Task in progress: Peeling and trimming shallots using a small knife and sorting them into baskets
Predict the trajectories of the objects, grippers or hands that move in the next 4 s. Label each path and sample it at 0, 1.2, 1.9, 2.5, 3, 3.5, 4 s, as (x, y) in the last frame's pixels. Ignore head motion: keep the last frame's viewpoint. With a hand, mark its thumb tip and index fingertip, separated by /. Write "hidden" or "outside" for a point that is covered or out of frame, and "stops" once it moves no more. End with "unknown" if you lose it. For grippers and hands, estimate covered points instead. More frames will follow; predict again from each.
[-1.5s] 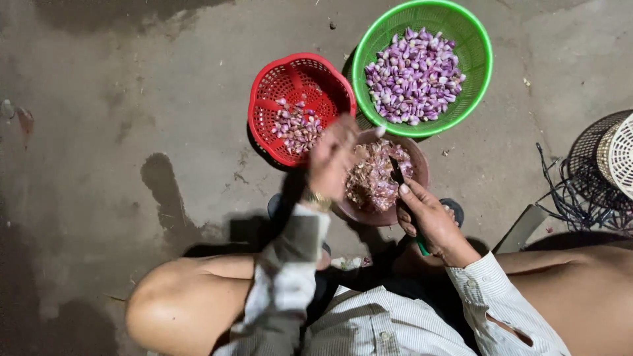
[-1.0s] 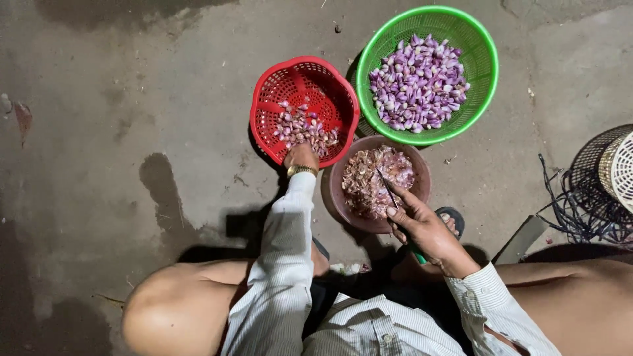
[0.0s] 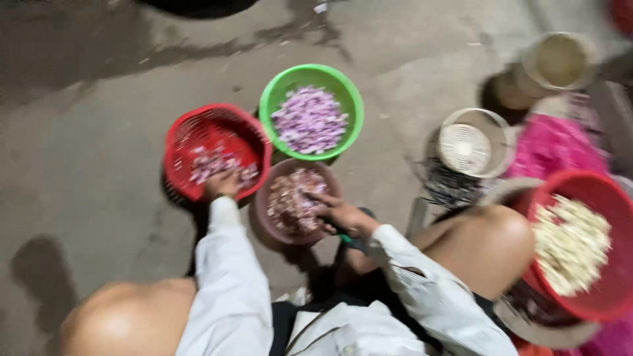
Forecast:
small knife with green handle: (330, 222) (355, 229) (397, 184) (379, 189) (377, 194) (387, 197) (381, 197)
small purple shallot: hidden (302, 202) (360, 173) (350, 182) (356, 188) (345, 188) (351, 191)
left hand: (235, 173)/(233, 169) (302, 208)/(298, 193) (362, 175)/(355, 172) (360, 186)/(348, 184) (360, 190)/(350, 187) (344, 185)/(340, 184) (361, 195)/(348, 192)
right hand: (314, 210)/(309, 192) (354, 223)/(332, 198) (396, 188)/(381, 164) (382, 196)/(366, 172) (376, 199)/(361, 181) (387, 199)/(375, 175) (382, 204)/(365, 183)

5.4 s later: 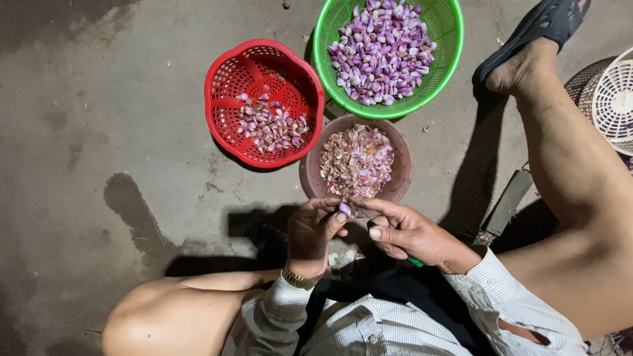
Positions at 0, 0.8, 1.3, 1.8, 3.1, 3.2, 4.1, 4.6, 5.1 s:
small knife with green handle: (378, 229) (381, 230) (379, 230) (385, 211) (375, 217) (376, 217) (384, 215) (377, 228) (373, 232)
small purple shallot: (344, 209) (346, 206) (344, 206) (343, 168) hidden hidden hidden hidden hidden
small purple shallot: hidden hidden hidden hidden (294, 131) (315, 148) (338, 200) (345, 208) (338, 208)
left hand: (344, 213)/(337, 205) (342, 214)/(338, 203) (342, 212)/(338, 206) (335, 167)/(333, 160) (290, 140)/(290, 131) (306, 151)/(306, 139) (332, 203)/(331, 196) (345, 215)/(337, 203) (345, 217)/(336, 208)
right hand: (376, 231)/(358, 200) (374, 234)/(357, 196) (374, 229)/(360, 197) (378, 202)/(372, 173) (370, 209)/(359, 185) (372, 208)/(360, 182) (378, 209)/(366, 182) (376, 231)/(357, 200) (377, 244)/(356, 206)

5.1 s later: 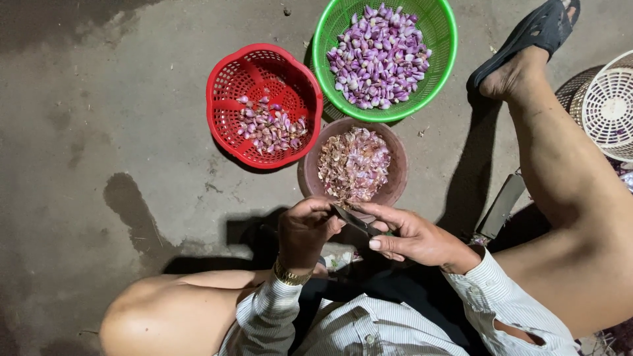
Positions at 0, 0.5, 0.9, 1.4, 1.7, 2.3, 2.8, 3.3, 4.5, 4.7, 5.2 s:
small knife with green handle: (371, 231) (369, 229) (374, 230) (383, 222) (372, 228) (371, 228) (380, 226) (376, 229) (384, 214) (387, 208) (376, 228)
small purple shallot: (337, 208) (337, 211) (347, 213) (330, 201) (340, 208) (341, 212) (337, 204) (342, 206) (328, 200) (325, 197) (342, 204)
left hand: (344, 217)/(335, 208) (350, 220)/(337, 216) (357, 220)/(346, 214) (327, 203)/(327, 196) (345, 213)/(334, 206) (351, 217)/(341, 211) (336, 210)/(332, 197) (342, 210)/(336, 200) (325, 203)/(324, 190) (322, 202)/(322, 188) (340, 207)/(335, 198)
right hand: (375, 244)/(355, 206) (371, 239)/(353, 206) (371, 234)/(362, 211) (376, 224)/(363, 188) (371, 237)/(354, 201) (368, 237)/(352, 207) (373, 228)/(361, 195) (371, 231)/(357, 199) (378, 210)/(371, 178) (381, 205)/(376, 174) (370, 230)/(355, 199)

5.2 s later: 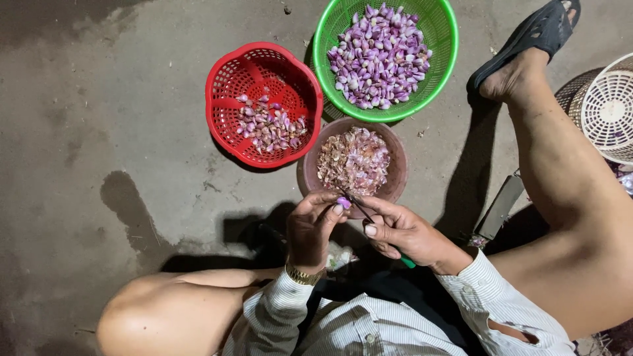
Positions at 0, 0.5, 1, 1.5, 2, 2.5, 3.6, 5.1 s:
small knife with green handle: (377, 226) (381, 216) (384, 219) (403, 194) (376, 216) (372, 207) (367, 223) (382, 217)
small purple shallot: hidden hidden hidden hidden hidden (299, 141) (332, 201) (331, 197)
left hand: (341, 205)/(336, 196) (338, 206)/(332, 199) (343, 203)/(335, 195) (275, 102)/(269, 92) (256, 137)/(250, 121) (302, 143)/(296, 129) (341, 208)/(334, 196) (328, 201)/(324, 190)
right hand: (370, 229)/(356, 197) (376, 217)/(366, 186) (376, 216)/(369, 181) (383, 188)/(380, 192) (362, 210)/(356, 177) (370, 200)/(356, 179) (369, 234)/(351, 195) (373, 208)/(366, 185)

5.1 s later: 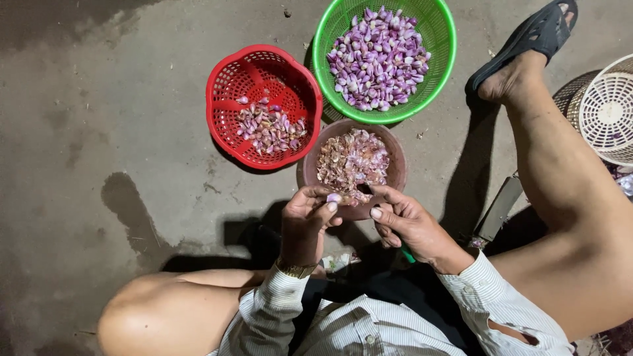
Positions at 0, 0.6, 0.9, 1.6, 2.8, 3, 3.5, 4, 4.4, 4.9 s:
small knife with green handle: (385, 220) (373, 226) (372, 225) (384, 214) (379, 224) (378, 224) (384, 212) (380, 217) stops
small purple shallot: (333, 199) (340, 203) (343, 210) (343, 204) (348, 202) (347, 201) (341, 199) (347, 191) (347, 195) (347, 197)
left hand: (330, 203)/(327, 192) (345, 209)/(335, 200) (352, 212)/(339, 203) (340, 205)/(342, 201) (341, 208)/(343, 195) (342, 208)/(338, 192) (336, 205)/(333, 190) (347, 195)/(342, 182) (343, 198)/(340, 184) (344, 200)/(336, 184)
right hand: (376, 210)/(369, 187) (370, 236)/(354, 198) (369, 233)/(356, 201) (376, 209)/(371, 182) (376, 226)/(363, 195) (374, 224)/(362, 194) (377, 209)/(370, 180) (374, 212)/(363, 180) (375, 212)/(362, 186) (374, 219)/(359, 191)

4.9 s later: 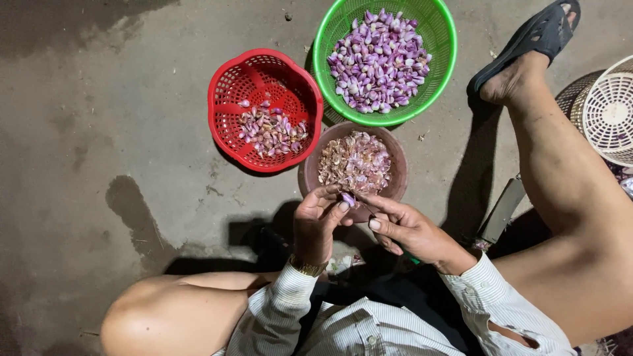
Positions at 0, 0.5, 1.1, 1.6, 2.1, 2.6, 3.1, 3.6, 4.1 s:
small knife with green handle: (381, 223) (379, 226) (384, 213) (382, 216) (377, 214) (377, 217) (373, 235) (369, 230) (375, 231)
small purple shallot: (348, 200) (345, 201) (341, 182) hidden hidden hidden hidden hidden hidden
small purple shallot: hidden hidden hidden hidden hidden (318, 154) (342, 206) (339, 206) (344, 207)
left hand: (345, 203)/(337, 187) (343, 203)/(337, 188) (336, 181)/(334, 173) (258, 121)/(256, 119) (268, 145)/(263, 138) (314, 158)/(313, 148) (341, 216)/(336, 199) (342, 218)/(333, 205) (351, 217)/(341, 208)
right hand: (375, 222)/(360, 194) (374, 226)/(359, 196) (377, 204)/(370, 174) (375, 209)/(369, 185) (367, 212)/(364, 184) (374, 208)/(360, 188) (372, 234)/(355, 202) (370, 240)/(352, 204) (368, 233)/(357, 205)

